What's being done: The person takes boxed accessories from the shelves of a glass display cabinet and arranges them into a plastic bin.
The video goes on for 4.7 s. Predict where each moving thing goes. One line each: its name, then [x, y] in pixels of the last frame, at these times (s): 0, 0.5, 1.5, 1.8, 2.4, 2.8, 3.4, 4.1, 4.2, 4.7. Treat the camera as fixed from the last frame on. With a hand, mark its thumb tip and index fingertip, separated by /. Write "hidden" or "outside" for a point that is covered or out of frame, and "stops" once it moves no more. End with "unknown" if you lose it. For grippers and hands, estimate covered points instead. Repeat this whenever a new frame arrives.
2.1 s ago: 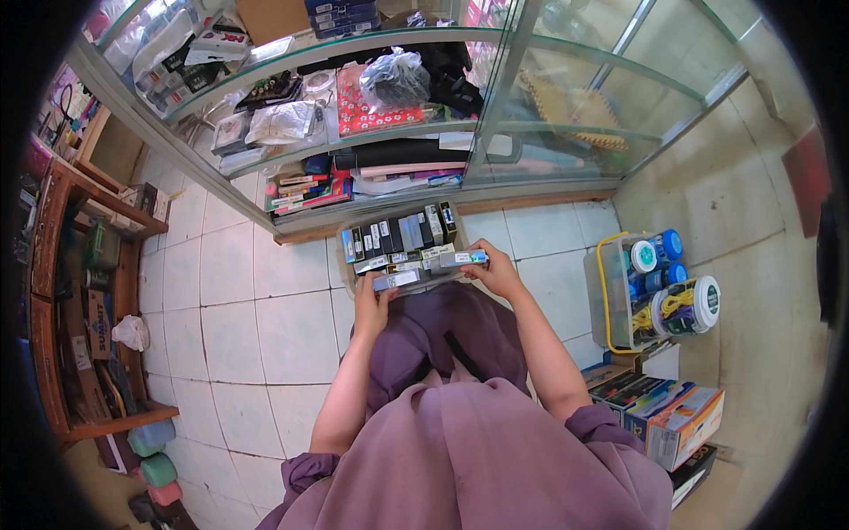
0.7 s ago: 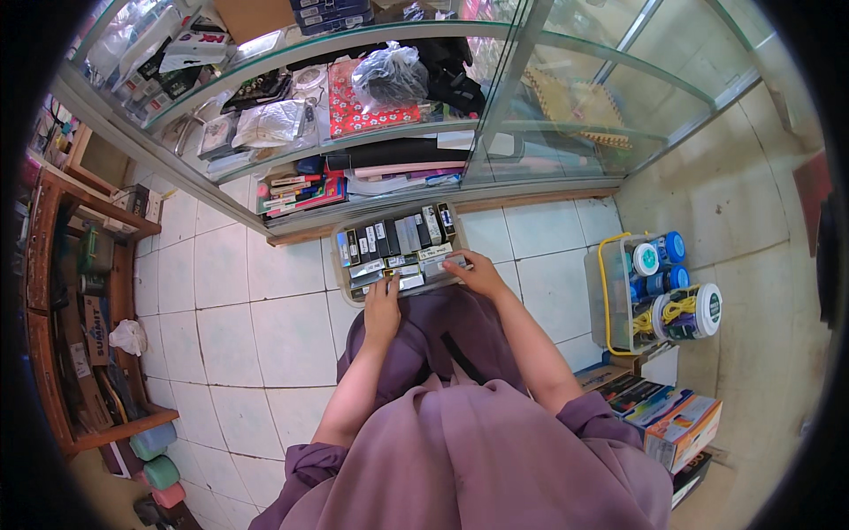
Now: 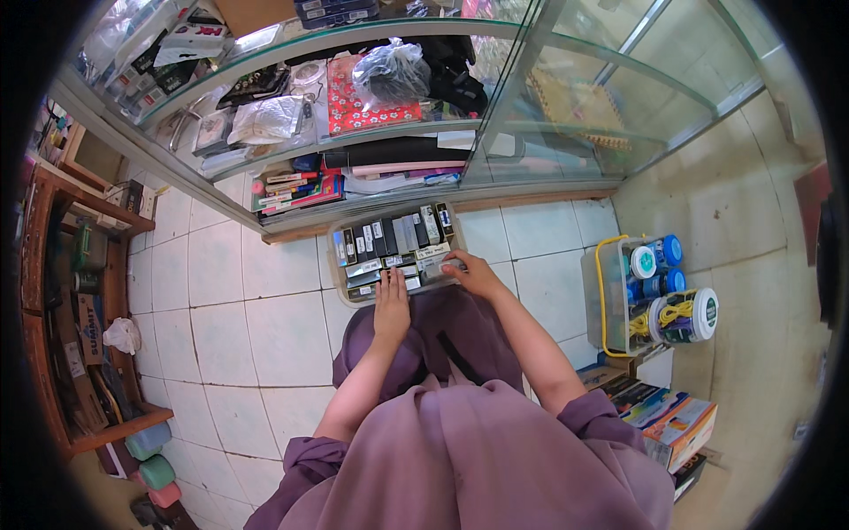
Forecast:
left hand: [407, 296]/[400, 271] [423, 305]/[402, 270] [407, 265]/[392, 231] [345, 100]/[333, 40] unknown
right hand: [445, 268]/[448, 260] [450, 269]/[447, 263] [415, 250]/[418, 226] [401, 87]/[405, 43] unknown

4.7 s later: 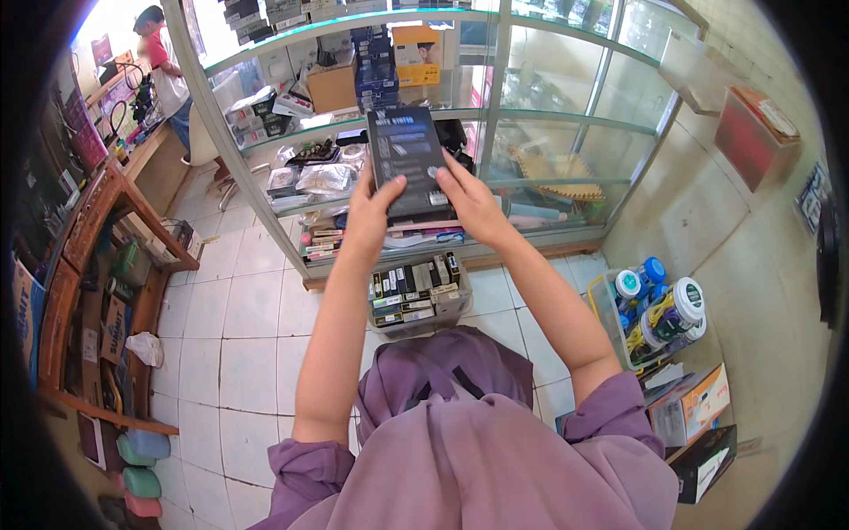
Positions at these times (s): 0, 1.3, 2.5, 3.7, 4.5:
dark blue-black accessory boxes: [409, 162] [423, 278] stops
left hand: [405, 178]/[389, 152] [425, 298]/[410, 286] [407, 4]/outside [395, 6]/[390, 8] [389, 15]/[387, 5]
right hand: [442, 175]/[441, 150] [436, 290]/[445, 285] [436, 7]/[435, 2] [436, 9]/[436, 10] [433, 8]/[440, 11]

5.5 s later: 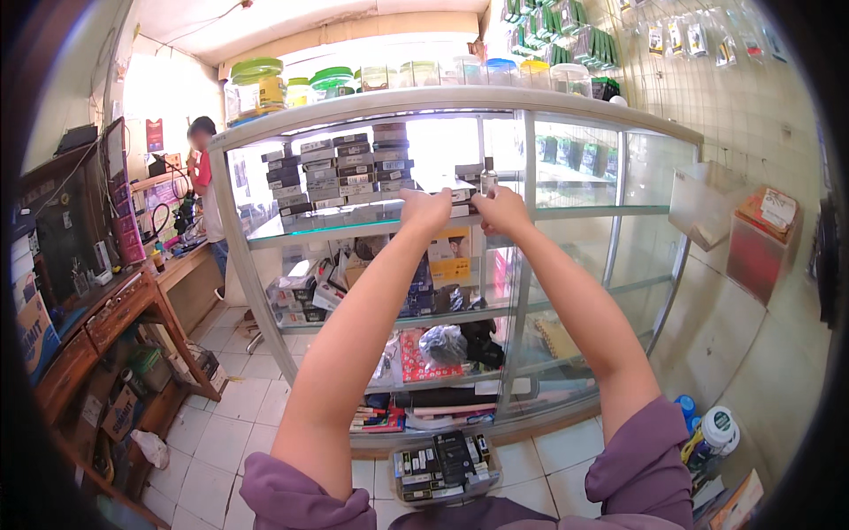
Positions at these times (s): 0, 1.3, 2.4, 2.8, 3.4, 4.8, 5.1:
black and gold screen protector boxes: [460, 201] [433, 440] [449, 456] stops
left hand: [449, 189]/[408, 201] [429, 450]/[423, 437] [450, 464]/[431, 450] [453, 465]/[430, 449] [447, 277]/[447, 263] [443, 157]/[443, 167] [441, 161]/[424, 178]
right hand: [474, 200]/[484, 208] [452, 441]/[454, 426] [462, 457]/[463, 447] [463, 456]/[463, 447] [456, 265]/[453, 262] [459, 150]/[466, 143] [456, 151]/[466, 143]

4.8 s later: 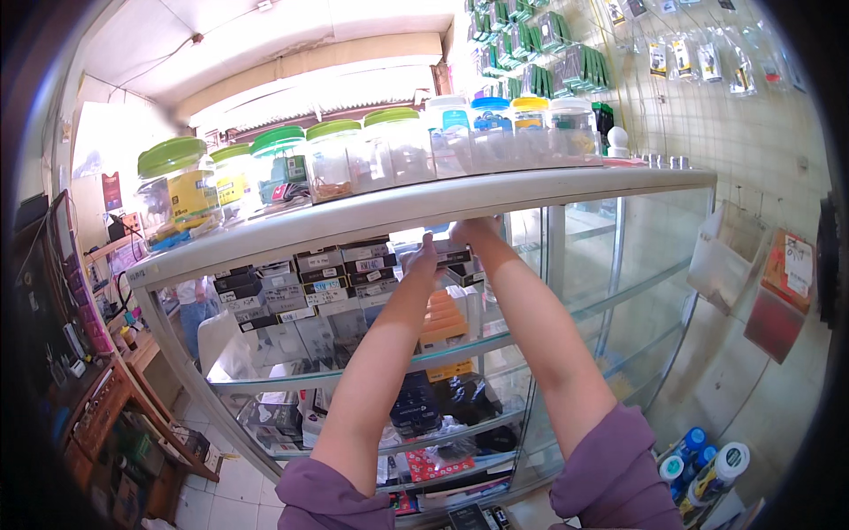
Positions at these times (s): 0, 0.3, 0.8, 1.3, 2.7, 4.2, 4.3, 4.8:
silver boxes with black logo panel: [450, 248] [456, 255] [446, 350] [474, 490] [472, 522] stops
left hand: [435, 237]/[435, 245] [434, 244]/[414, 261] [420, 357]/[420, 354] [467, 515]/[435, 495] outside [474, 298]/[471, 279] [476, 302]/[475, 286] [509, 375]/[503, 339]
right hand: [456, 228]/[461, 215] [456, 240]/[466, 225] [466, 351]/[483, 349] [494, 496]/[489, 487] [488, 527]/[489, 514] [467, 272]/[486, 254] [471, 274]/[491, 254] [483, 352]/[497, 303]

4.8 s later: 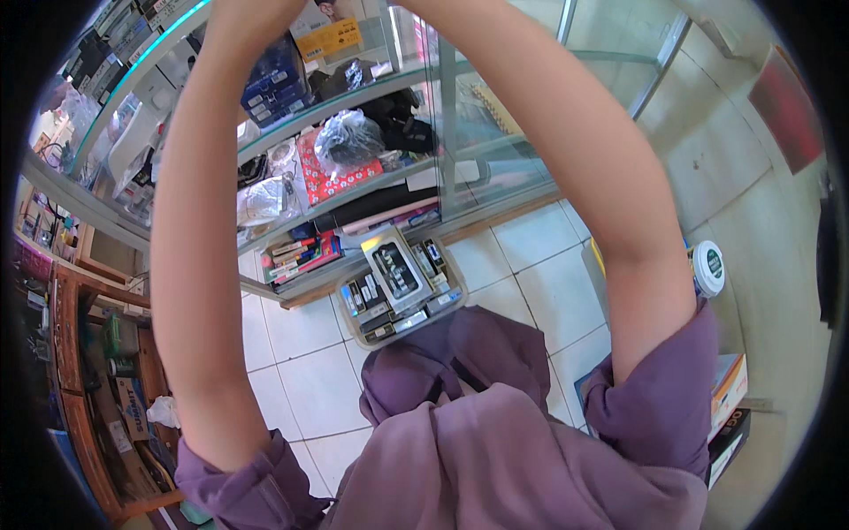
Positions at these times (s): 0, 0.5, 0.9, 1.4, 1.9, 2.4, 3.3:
small clear bottle with black cap: hidden [453, 244] [455, 274] [450, 277] hidden hidden hidden
left hand: outside [457, 252]/[445, 233] [445, 283]/[443, 271] [438, 286]/[434, 278] [407, 205]/[410, 183] outside outside
right hand: outside [455, 255]/[452, 232] [450, 289]/[451, 269] [452, 288]/[447, 280] [456, 181]/[449, 174] outside outside

